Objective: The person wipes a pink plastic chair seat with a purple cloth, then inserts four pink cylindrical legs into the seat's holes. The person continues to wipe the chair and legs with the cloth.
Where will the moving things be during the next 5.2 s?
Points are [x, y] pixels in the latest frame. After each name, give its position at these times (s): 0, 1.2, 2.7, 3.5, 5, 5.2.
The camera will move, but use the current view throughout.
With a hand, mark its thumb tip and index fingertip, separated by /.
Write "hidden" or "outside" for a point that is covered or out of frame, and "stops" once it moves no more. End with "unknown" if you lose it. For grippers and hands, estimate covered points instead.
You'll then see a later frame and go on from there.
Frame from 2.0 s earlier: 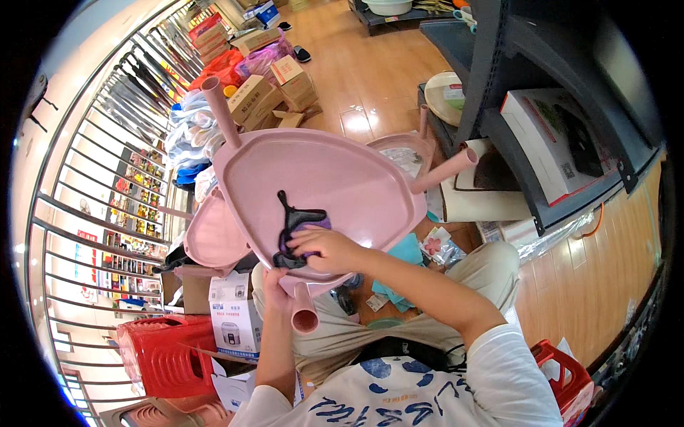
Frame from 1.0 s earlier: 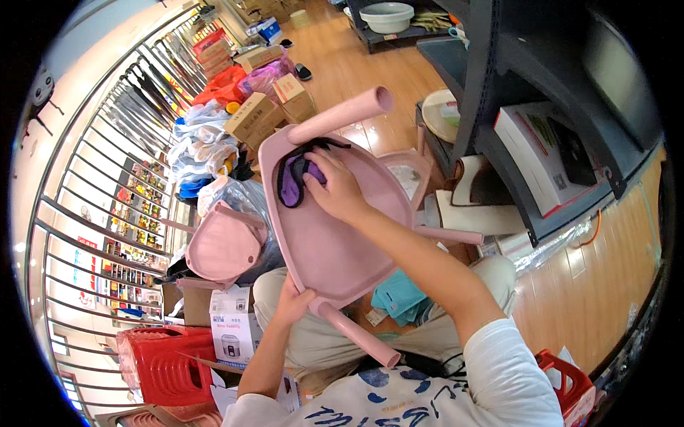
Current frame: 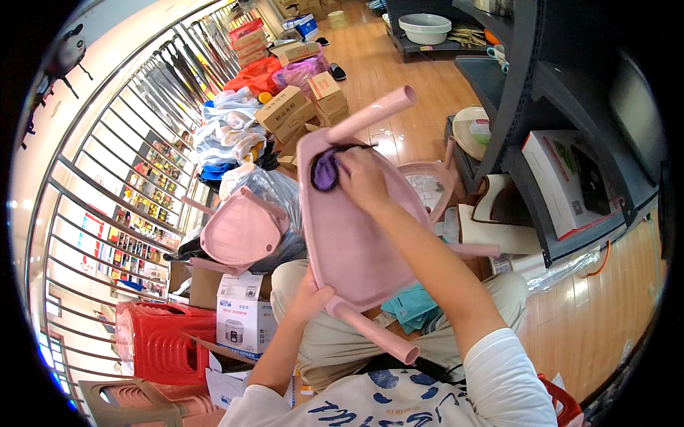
pink plastic triangular seat with legs: [358, 224] [353, 223] [315, 203] [345, 211] [333, 189] [322, 197]
purple and dark gray cloth: [327, 169] [322, 269] [355, 264] [346, 242] [314, 250] [390, 208]
left hand: [331, 286]/[326, 254] [316, 289]/[319, 265] [264, 253]/[273, 240] [300, 256]/[309, 245] [276, 231]/[290, 220] [271, 235]/[285, 224]
right hand: [335, 177]/[334, 163] [334, 285]/[325, 280] [368, 265]/[359, 258] [351, 262]/[360, 252] [339, 267]/[329, 257] [401, 209]/[399, 193]

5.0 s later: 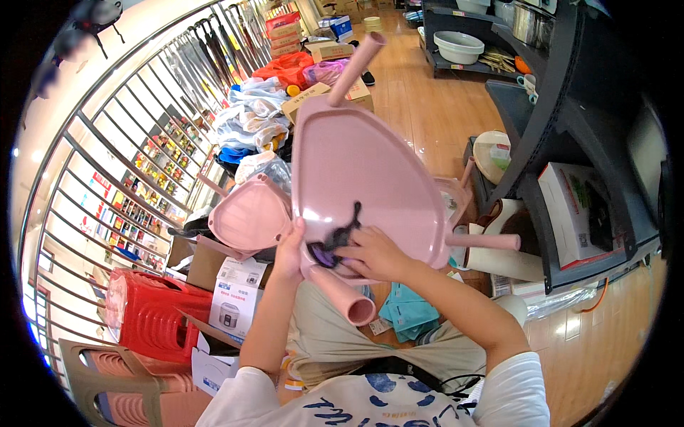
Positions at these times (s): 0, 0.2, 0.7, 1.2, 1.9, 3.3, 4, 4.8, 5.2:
pink plastic triangular seat with legs: [361, 187] [349, 193] [369, 189] [365, 184] [338, 153] [378, 179] [391, 198] [387, 206] [394, 206]
purple and dark gray cloth: [332, 244] [410, 216] [417, 202] [351, 173] [317, 233] [318, 222] [344, 237] [334, 217] [330, 236]
left hand: [299, 219]/[313, 211] [293, 222]/[307, 214] [357, 243]/[345, 224] [368, 267]/[345, 242] [269, 226]/[288, 224] [306, 248]/[317, 231] [308, 256]/[313, 243] [305, 257]/[312, 247] [302, 260]/[313, 252]
right hand: [354, 265]/[346, 253] [420, 218]/[420, 203] [431, 197]/[414, 190] [329, 200]/[340, 200] [329, 252]/[322, 246] [332, 247]/[319, 234] [365, 255]/[355, 250] [343, 230]/[337, 225] [339, 256]/[332, 240]

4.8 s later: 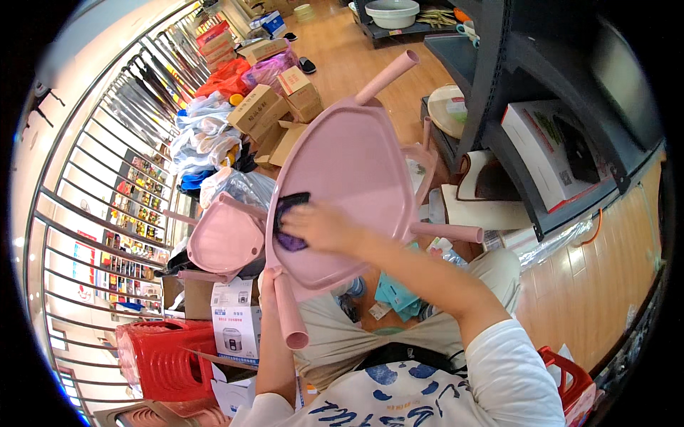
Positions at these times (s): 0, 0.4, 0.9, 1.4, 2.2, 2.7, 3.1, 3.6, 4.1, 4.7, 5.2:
pink plastic triangular seat with legs: [344, 194] [351, 192] [347, 194] [327, 191] [326, 196] [348, 203] [351, 187] [339, 191] [356, 190] [336, 200] [333, 185]
purple and dark gray cloth: [290, 222] [291, 242] [296, 242] [301, 253] [348, 211] [333, 154] [300, 237] [354, 202] [307, 201] [389, 216] [338, 232]
left hand: [277, 268]/[282, 255] [275, 271]/[284, 261] [287, 267]/[291, 258] [271, 263]/[271, 260] [278, 261]/[280, 253] [289, 267]/[292, 250] [286, 260]/[292, 250] [281, 260]/[285, 246] [292, 262]/[293, 248] [289, 268]/[293, 258] [282, 269]/[283, 257]
right hand: [302, 232]/[295, 229] [306, 259]/[294, 246] [309, 273]/[296, 262] [326, 274]/[311, 265] [372, 198]/[356, 192] [341, 172]/[341, 148] [309, 259]/[300, 248] [366, 207]/[357, 204] [310, 215]/[308, 202] [394, 220]/[398, 217] [338, 245]/[343, 236]

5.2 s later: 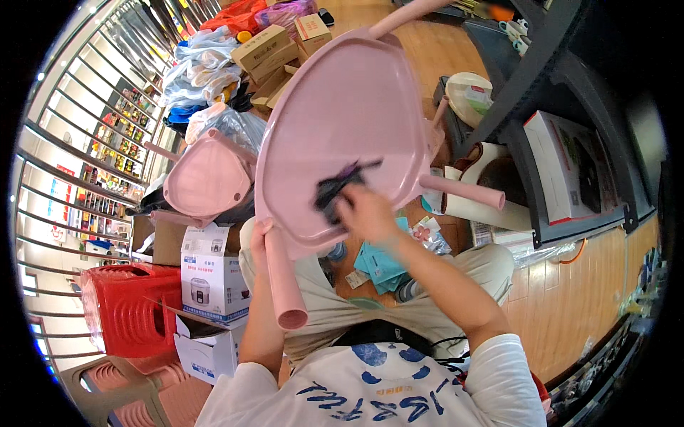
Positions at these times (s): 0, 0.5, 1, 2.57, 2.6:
pink plastic triangular seat with legs: [342, 139] [331, 147] [347, 155] [332, 131] [331, 129]
purple and dark gray cloth: [338, 191] [383, 176] [327, 179] [353, 108] [355, 101]
left hand: [269, 223]/[271, 209] [258, 229]/[263, 208] [278, 231]/[281, 216] [298, 231]/[278, 210] [298, 233]/[278, 211]
right hand: [337, 206]/[342, 196] [393, 180]/[397, 174] [329, 178]/[337, 170] [328, 82]/[329, 93] [336, 68]/[335, 80]

